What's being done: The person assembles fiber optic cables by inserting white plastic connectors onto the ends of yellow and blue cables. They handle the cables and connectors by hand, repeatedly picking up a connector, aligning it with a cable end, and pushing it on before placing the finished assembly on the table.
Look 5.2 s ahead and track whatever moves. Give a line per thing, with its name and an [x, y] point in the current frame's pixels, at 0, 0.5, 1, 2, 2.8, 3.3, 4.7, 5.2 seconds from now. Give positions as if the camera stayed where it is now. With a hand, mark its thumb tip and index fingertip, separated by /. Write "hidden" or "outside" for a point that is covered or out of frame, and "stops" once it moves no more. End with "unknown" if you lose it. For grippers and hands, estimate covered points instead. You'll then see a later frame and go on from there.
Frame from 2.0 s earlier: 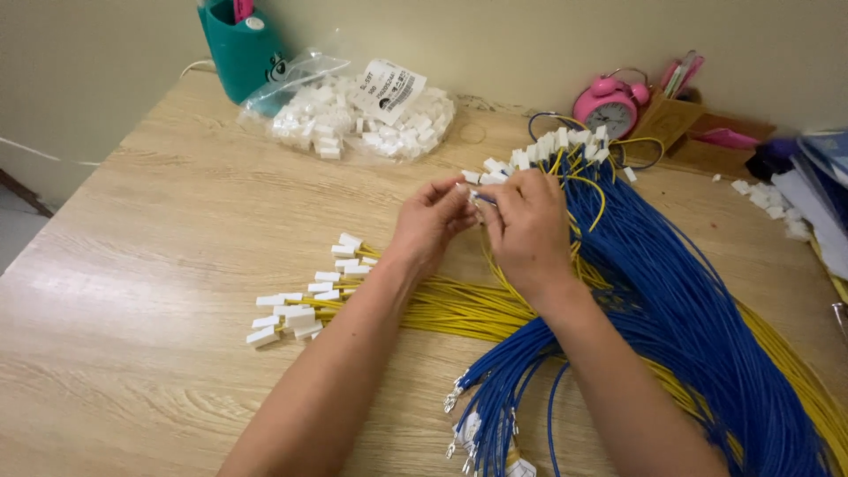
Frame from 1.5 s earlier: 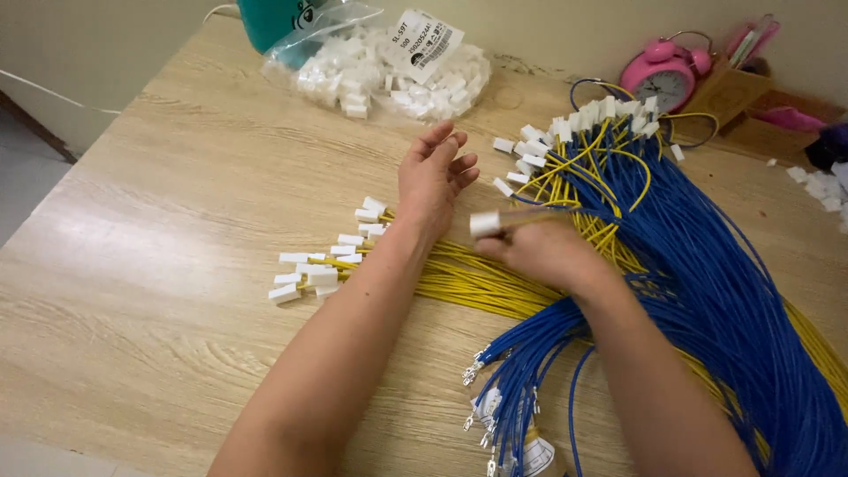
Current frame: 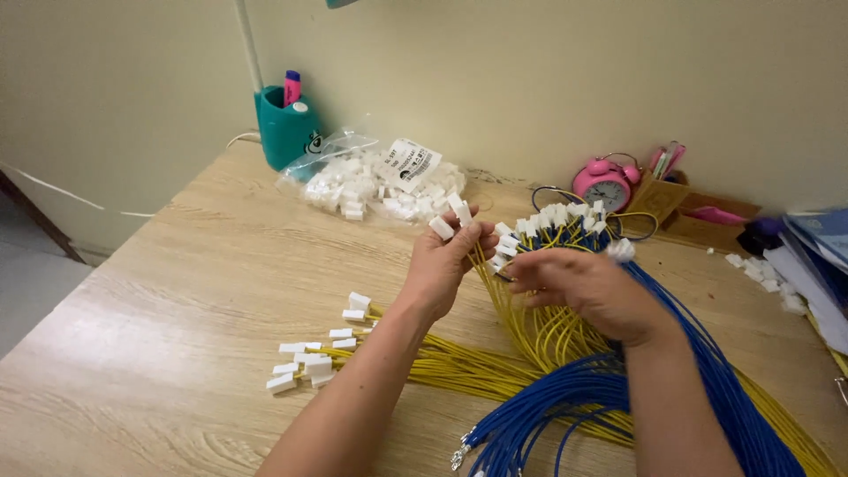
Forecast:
yellow cable with white connector: [620, 249] [553, 189] stops
yellow cable with white connector: [466, 220] [467, 220] [507, 236] [521, 230] [512, 233] [494, 224] [464, 241] [478, 243]
yellow cable with white connector: [457, 207] [457, 211] [496, 225] [507, 234] [471, 233] [463, 230] [434, 240] [436, 240]
yellow cable with white connector: [441, 229] [438, 233] [462, 234] [491, 235] [457, 239] [451, 236] [423, 246] [425, 246]
blue cable with metal terminal: hidden hidden hidden hidden hidden hidden [495, 380] [520, 252]
left hand: [476, 226]/[474, 208] [475, 234]/[468, 221] [507, 248]/[502, 242] [521, 261]/[514, 214] [507, 226]/[508, 219] [494, 225]/[492, 218] [456, 230]/[460, 227] [464, 234]/[467, 239]
right hand: [537, 263]/[513, 262] [555, 242]/[548, 232] [523, 245]/[513, 229] [524, 236]/[520, 228] [517, 248]/[513, 247] [507, 254]/[500, 258] [517, 377]/[515, 379] [520, 255]/[520, 255]

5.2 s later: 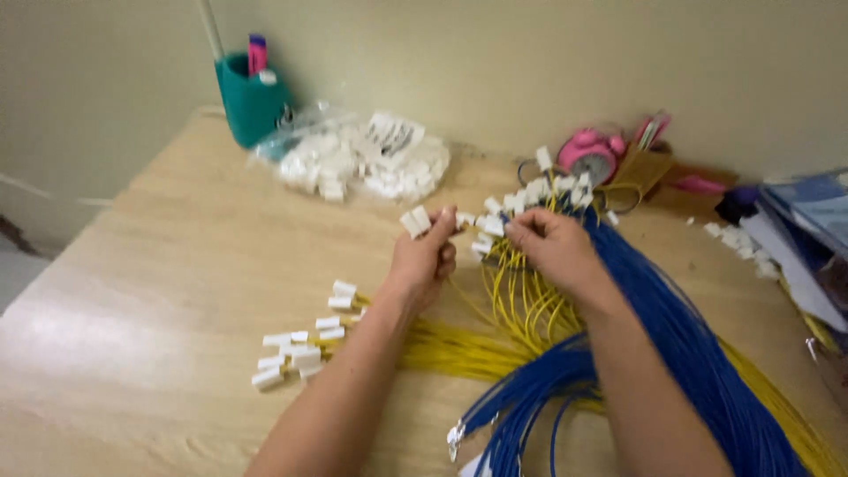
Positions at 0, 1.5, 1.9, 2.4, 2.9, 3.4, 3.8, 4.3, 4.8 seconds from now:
yellow cable with white connector: [465, 220] [478, 234] [478, 233] [480, 230] [479, 228] [481, 231] [482, 229] [486, 232] [493, 235]
blue cable with metal terminal: [509, 228] [529, 229] [515, 230] [524, 231] [522, 227] [523, 230] [521, 230] stops
left hand: [450, 211]/[454, 216] [471, 222]/[473, 222] [473, 221]/[473, 219] [471, 220]/[471, 219] [471, 218]/[470, 223] [475, 221]/[470, 226] [478, 221]/[474, 227] [488, 226]/[485, 227] [490, 231]/[486, 229]
right hand: [509, 231]/[508, 231] [539, 220]/[535, 234] [511, 235]/[508, 249] [527, 234]/[524, 241] [531, 233]/[526, 236] [523, 231]/[523, 240] [524, 231]/[525, 240] [517, 232]/[519, 245] [510, 237]/[511, 245]

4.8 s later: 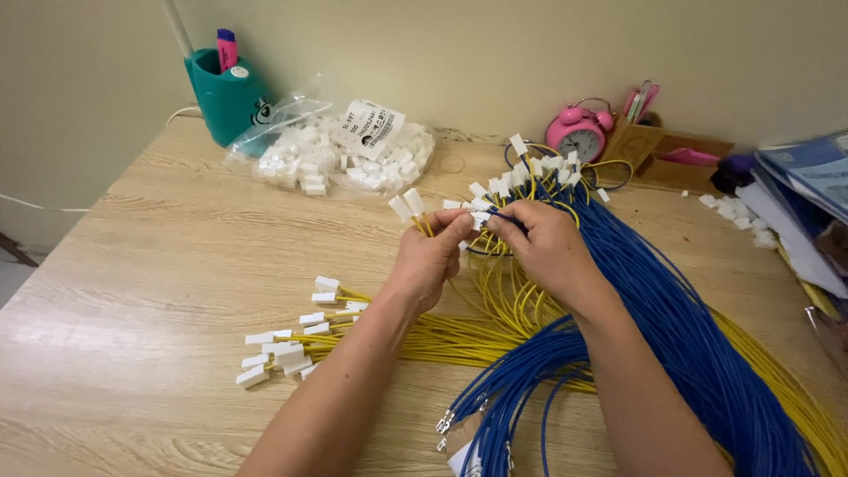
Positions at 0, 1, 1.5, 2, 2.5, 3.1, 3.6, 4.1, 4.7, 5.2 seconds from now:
yellow cable with white connector: [415, 203] [446, 194] [461, 192] [457, 208] [459, 215] [457, 215] [461, 216] [467, 215] [472, 221] [478, 223]
yellow cable with white connector: [400, 209] [423, 200] [401, 208] [392, 216] [393, 218] [393, 217] [396, 218] [399, 214] [407, 211] [410, 212]
blue cable with metal terminal: hidden [475, 231] [489, 225] [498, 226] [496, 215] [484, 226] [482, 237] [485, 234] stops
left hand: [473, 216]/[469, 214] [442, 197]/[469, 190] [428, 199]/[448, 189] [448, 204]/[452, 188] [450, 207]/[453, 206] [448, 205]/[451, 204] [453, 206]/[455, 206] [458, 208]/[461, 207] [471, 212]/[472, 211] [474, 216]/[475, 213]
right hand: [493, 221]/[495, 229] [447, 240]/[450, 230] [470, 230]/[467, 237] [486, 233]/[483, 248] [495, 206]/[492, 232] [489, 219]/[497, 239] [487, 234]/[492, 253] stops

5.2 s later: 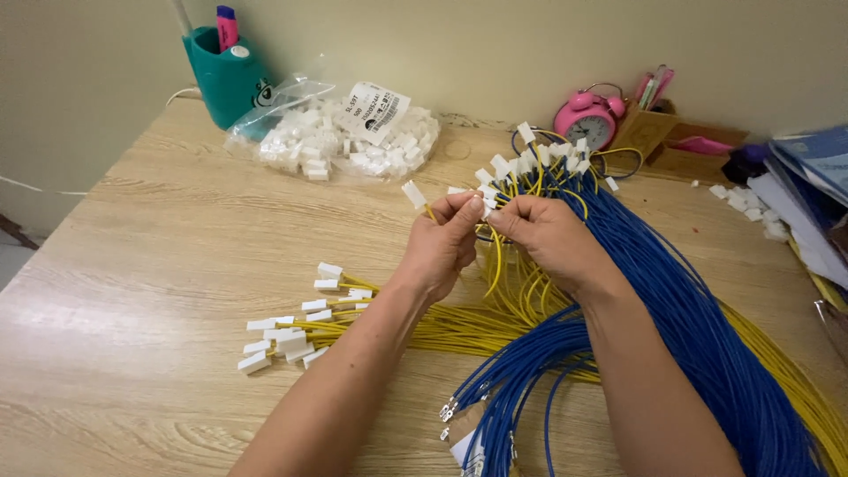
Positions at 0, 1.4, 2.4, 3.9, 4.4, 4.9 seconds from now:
yellow cable with white connector: [415, 196] [463, 156] [436, 178] [460, 195] stops
left hand: [480, 201]/[481, 198] [447, 180]/[429, 163] [437, 182]/[435, 170] [459, 194]/[458, 194] stops
right hand: [494, 215]/[496, 233] [471, 237]/[477, 229] [489, 238]/[484, 235] [506, 205]/[506, 227] stops

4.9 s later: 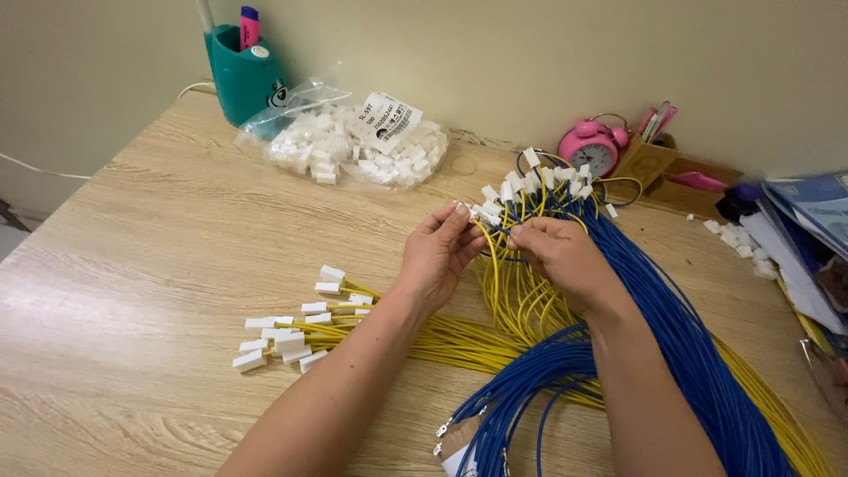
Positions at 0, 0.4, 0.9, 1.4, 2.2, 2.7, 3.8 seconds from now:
right hand: [516, 226]/[514, 251] [515, 230]/[513, 252] [513, 229]/[513, 250] [516, 226]/[514, 247] [513, 225]/[513, 249] [503, 229]/[503, 236] [472, 256]/[460, 258]

